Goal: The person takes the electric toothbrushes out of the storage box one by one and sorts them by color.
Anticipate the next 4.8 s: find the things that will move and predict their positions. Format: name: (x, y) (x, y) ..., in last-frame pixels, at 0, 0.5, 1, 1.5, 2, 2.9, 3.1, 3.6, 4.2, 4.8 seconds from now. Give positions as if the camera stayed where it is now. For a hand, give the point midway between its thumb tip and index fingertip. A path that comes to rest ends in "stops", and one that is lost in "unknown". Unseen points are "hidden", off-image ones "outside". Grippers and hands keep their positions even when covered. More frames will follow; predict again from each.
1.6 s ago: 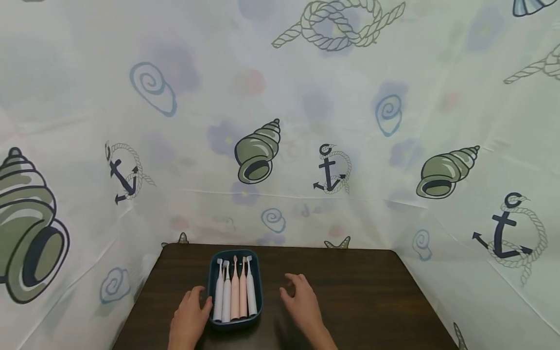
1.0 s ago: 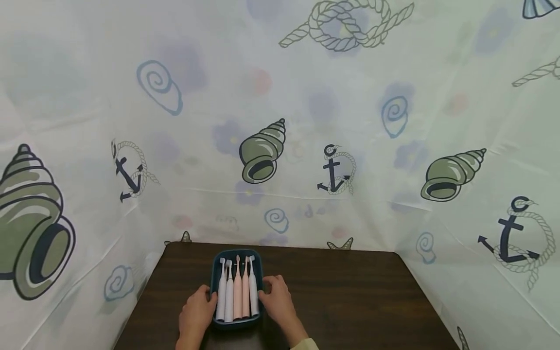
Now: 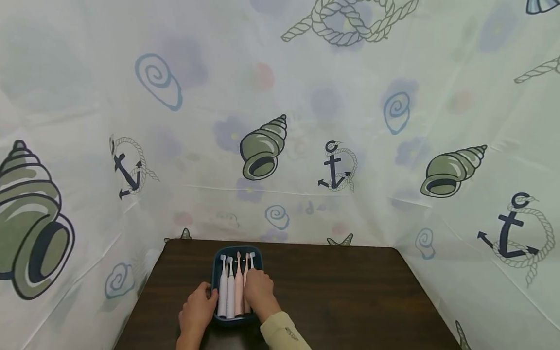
white electric toothbrush: (253, 266) (254, 267) (251, 280) (254, 270) (264, 257) (286, 242) stops
right hand: (242, 281) (244, 280) (243, 281) (246, 269) (256, 256) (278, 244) (279, 242) (277, 245) stops

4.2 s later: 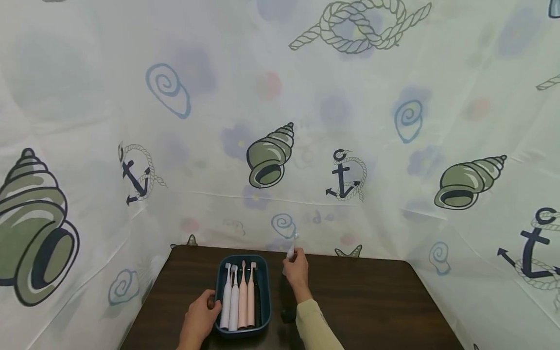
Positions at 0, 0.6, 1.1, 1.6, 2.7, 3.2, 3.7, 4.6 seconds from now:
right hand: (281, 255) (281, 255) (284, 255) (285, 256) (238, 274) (226, 281) (241, 285) (242, 288)

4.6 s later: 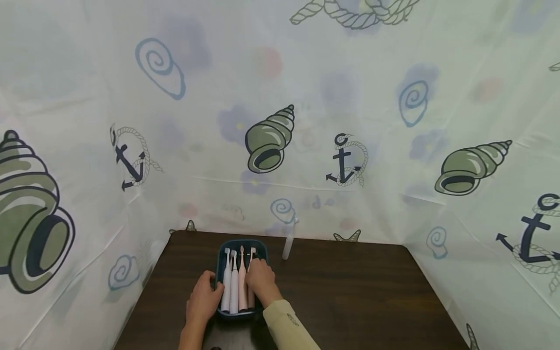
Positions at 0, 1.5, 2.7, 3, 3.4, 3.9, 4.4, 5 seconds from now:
pink electric toothbrush: (250, 286) (259, 286) (264, 280) (268, 278) (273, 275) (284, 267) (289, 265) (293, 259)
right hand: (242, 274) (243, 276) (244, 266) (244, 265) (245, 261) (251, 255) (259, 252) (270, 246)

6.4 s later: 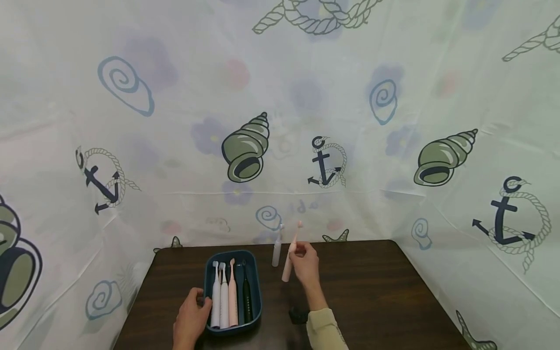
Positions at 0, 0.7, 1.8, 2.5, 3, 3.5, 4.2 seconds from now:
pink electric toothbrush: (291, 256) (295, 255) (302, 248) stops
right hand: (285, 249) (290, 250) (295, 244) (294, 243) (295, 244) (299, 242) (302, 245)

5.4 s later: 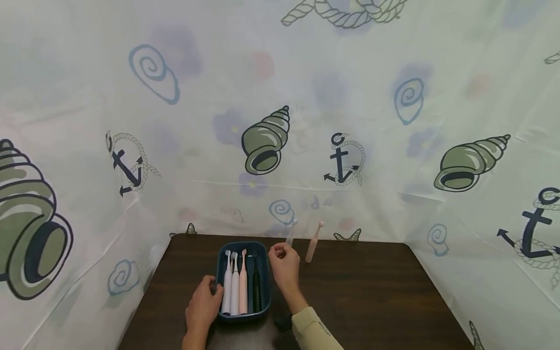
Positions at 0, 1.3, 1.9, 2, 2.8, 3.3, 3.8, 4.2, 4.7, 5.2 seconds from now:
pink electric toothbrush: (243, 286) (243, 286) (243, 284) (243, 285) (244, 284) (244, 282) (244, 279) (246, 276) (255, 267) (264, 262)
right hand: (264, 249) (237, 276) (236, 282) (235, 283) (236, 284) (236, 278) (236, 275) (238, 272) (248, 261) (258, 255)

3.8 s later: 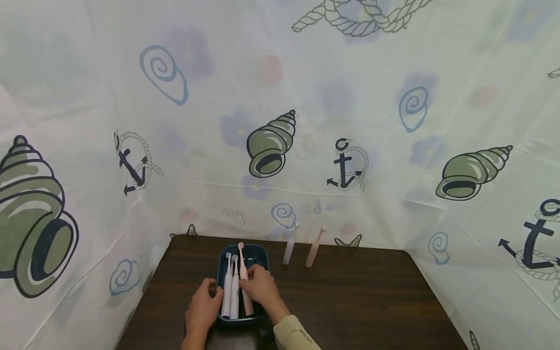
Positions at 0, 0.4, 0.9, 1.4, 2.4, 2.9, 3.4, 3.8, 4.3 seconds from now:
pink electric toothbrush: (245, 282) (246, 279) (256, 269) (266, 265) (289, 257) (306, 259) (312, 258) stops
right hand: (237, 278) (240, 274) (249, 264) (260, 258) (284, 253) (298, 257) (305, 255) stops

